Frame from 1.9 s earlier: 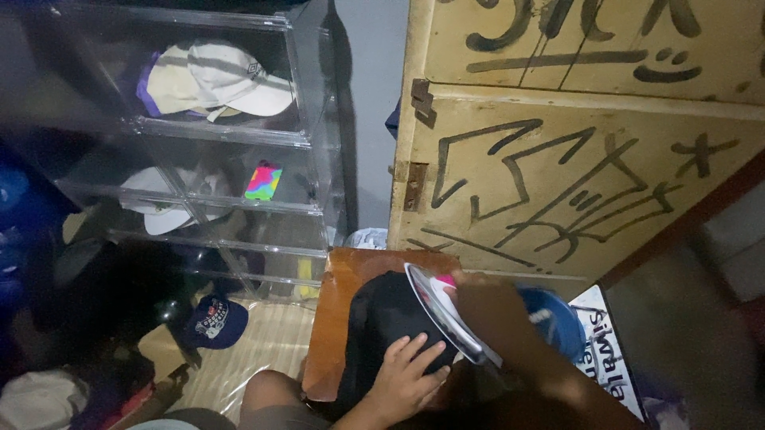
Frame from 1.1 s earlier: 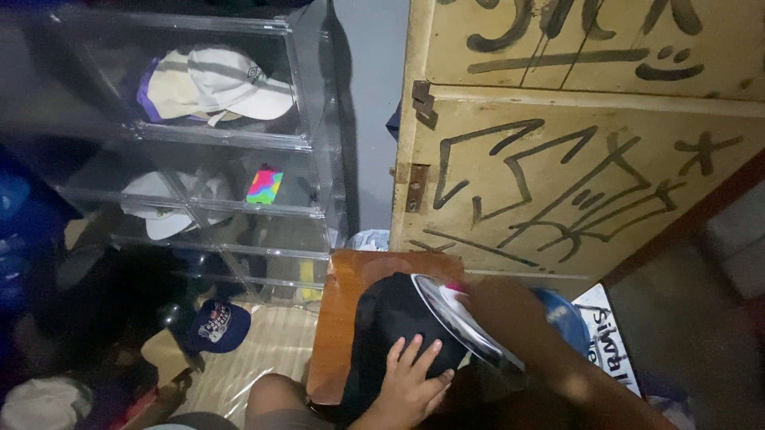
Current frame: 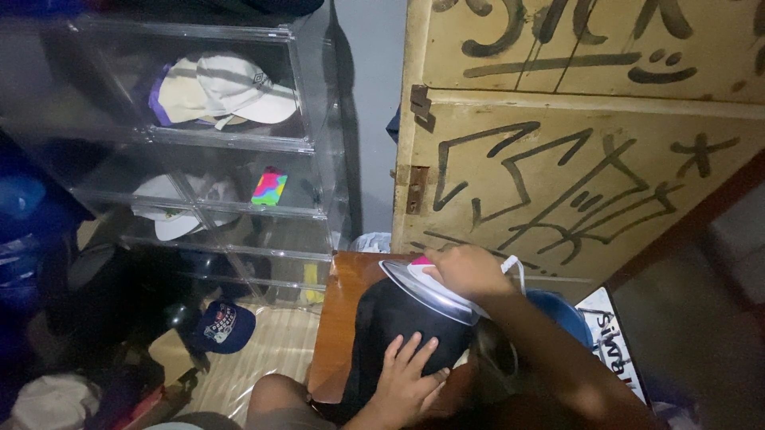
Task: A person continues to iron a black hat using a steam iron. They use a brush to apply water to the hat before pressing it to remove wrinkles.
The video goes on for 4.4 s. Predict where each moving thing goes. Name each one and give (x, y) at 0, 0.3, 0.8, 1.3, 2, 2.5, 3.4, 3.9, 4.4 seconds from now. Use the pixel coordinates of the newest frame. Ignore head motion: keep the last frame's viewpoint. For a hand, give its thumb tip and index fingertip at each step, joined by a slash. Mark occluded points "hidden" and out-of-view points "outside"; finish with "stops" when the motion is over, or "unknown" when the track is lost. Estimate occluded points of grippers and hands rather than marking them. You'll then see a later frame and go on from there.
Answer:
left hand: (442, 381)/(446, 373) (443, 383)/(447, 373) (443, 387)/(448, 375) (440, 389)/(446, 378) (441, 386)/(445, 377) (439, 392)/(447, 380) stops
right hand: (424, 271)/(437, 262) (413, 260)/(440, 260) (410, 270)/(443, 270) (407, 275)/(435, 267) (406, 270)/(437, 275) (405, 273)/(437, 280) (409, 274)/(441, 275) (408, 275)/(440, 271) (404, 272)/(448, 273)

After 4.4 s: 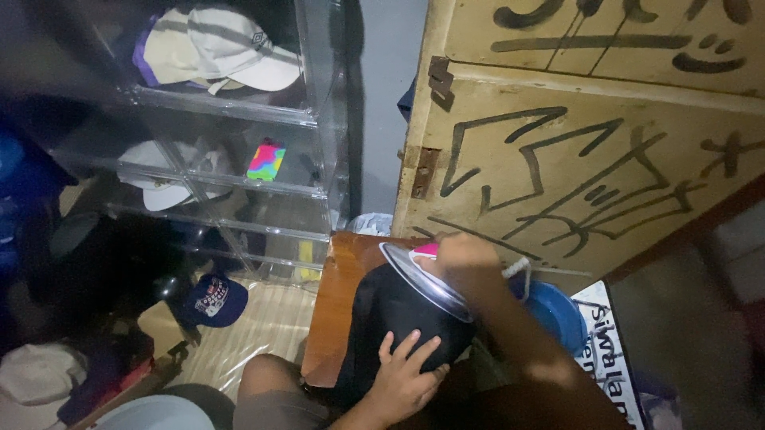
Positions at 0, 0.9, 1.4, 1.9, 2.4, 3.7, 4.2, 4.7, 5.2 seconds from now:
white and pink steam iron: (432, 278) (434, 276) (434, 277) (432, 278) (431, 274) (468, 314) (451, 288) (456, 293) (475, 313)
right hand: (412, 258)/(458, 261) (416, 259)/(448, 253) (416, 255)/(459, 253) (411, 259)/(460, 256) (417, 258)/(454, 253) (458, 292)/(473, 296) (434, 265)/(472, 269) (442, 269)/(481, 273) (462, 295)/(489, 286)

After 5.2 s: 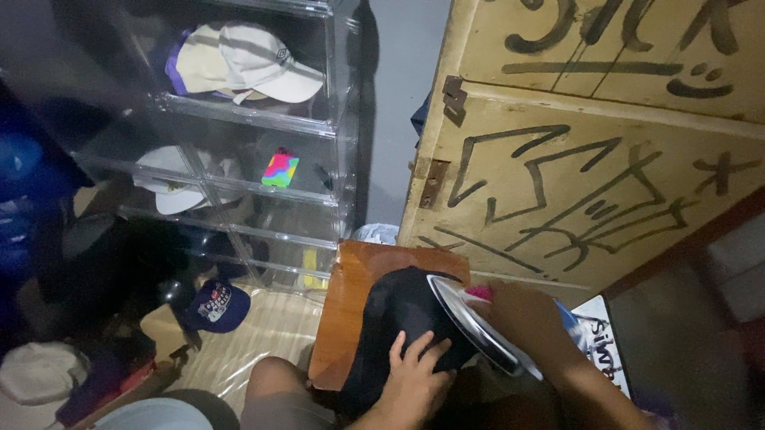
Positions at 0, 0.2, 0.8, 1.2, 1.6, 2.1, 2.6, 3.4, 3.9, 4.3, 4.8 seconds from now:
white and pink steam iron: (480, 322) (459, 295) (472, 314) (475, 317) (447, 284) (479, 322) (476, 309) (502, 338) (460, 291) (457, 293) (496, 331)
black hat: (411, 324) (414, 324) (411, 325) (416, 325) (417, 326) (415, 327) (419, 324) stops
right hand: (467, 305)/(494, 296) (448, 279)/(481, 273) (460, 293)/(487, 296) (466, 299)/(491, 296) (430, 262)/(456, 262) (469, 303)/(485, 297) (465, 295)/(486, 286) (491, 321)/(508, 314) (444, 272)/(474, 272) (443, 272)/(471, 283) (485, 312)/(503, 309)

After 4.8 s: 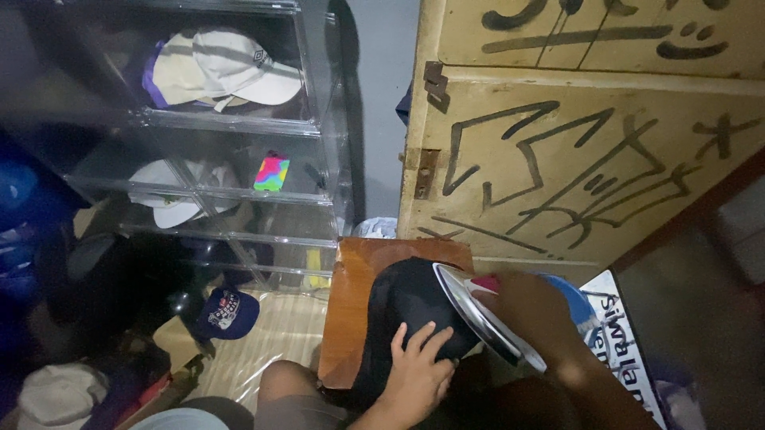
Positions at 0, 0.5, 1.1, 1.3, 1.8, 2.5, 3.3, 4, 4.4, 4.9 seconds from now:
white and pink steam iron: (488, 313) (451, 273) (492, 298) (521, 291) (537, 276) (543, 282) (526, 291) (456, 272) (446, 269) (446, 270)
black hat: (415, 314) (420, 315) (426, 315) (431, 316) (433, 312) (433, 294) (434, 286) (422, 285) stops
left hand: (451, 374)/(455, 370) (448, 371)/(456, 363) (441, 377)/(451, 370) (433, 386)/(442, 380) (439, 369)/(388, 313) (416, 345)/(379, 288) (440, 305)/(395, 247) (424, 314)/(381, 249) stops
right hand: (475, 295)/(494, 291) (433, 252)/(459, 248) (485, 276)/(496, 270) (520, 272)/(530, 271) (556, 265)/(559, 267) (563, 283)/(567, 269) (539, 293)/(541, 285) (450, 249)/(461, 241) (441, 247)/(450, 241) (442, 245)/(451, 232)

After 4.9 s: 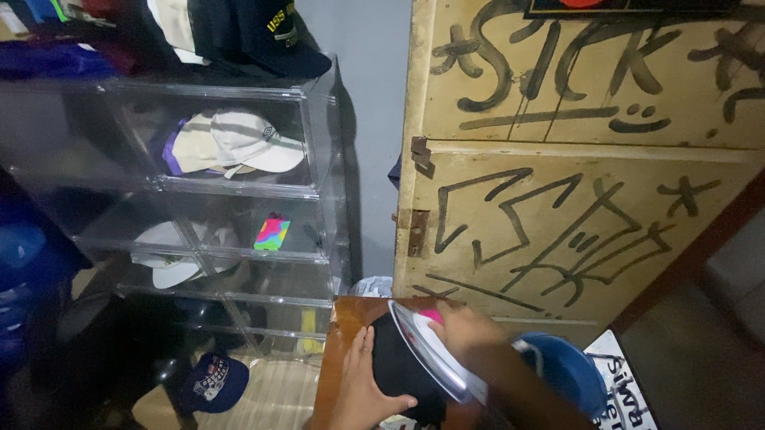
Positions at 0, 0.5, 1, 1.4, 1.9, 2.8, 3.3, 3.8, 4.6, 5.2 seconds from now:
white and pink steam iron: (436, 349) (433, 333) (431, 335) (433, 330) (432, 332) (425, 328) (455, 368) (426, 331) (420, 326) (439, 355)
right hand: (430, 323)/(440, 308) (420, 304)/(428, 288) (422, 305)/(431, 293) (424, 300)/(431, 291) (435, 316)/(433, 293) (443, 303)/(434, 304) (470, 362)/(466, 349) (444, 311)/(437, 308) (436, 303)/(434, 300) (452, 321)/(458, 335)

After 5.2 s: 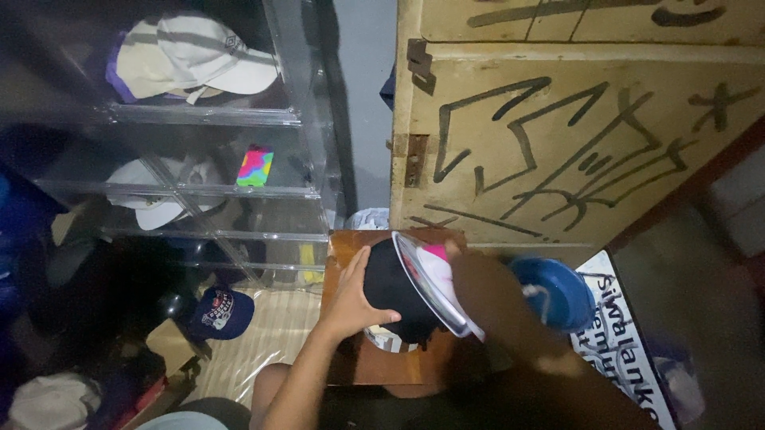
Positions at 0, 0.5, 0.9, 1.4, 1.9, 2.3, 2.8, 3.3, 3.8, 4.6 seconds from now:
white and pink steam iron: (436, 282) (423, 259) (441, 289) (419, 255) (449, 302) (419, 255) (430, 274) (425, 269) (416, 248) (415, 246)
left hand: (405, 320)/(368, 247) (400, 314)/(374, 244) (399, 314)/(372, 245) (399, 315)/(371, 245) (394, 313)/(371, 247) (398, 315)/(373, 246) (397, 312)/(370, 245) (396, 316)/(372, 246) (376, 285)/(362, 247) (334, 305)/(341, 297)
right hand: (450, 249)/(456, 261) (438, 246)/(443, 238) (450, 269)/(448, 279) (428, 245)/(433, 222) (462, 295)/(462, 274) (431, 237)/(435, 232) (437, 255)/(441, 250) (427, 241)/(440, 248) (429, 213)/(433, 231) (437, 220)/(430, 224)

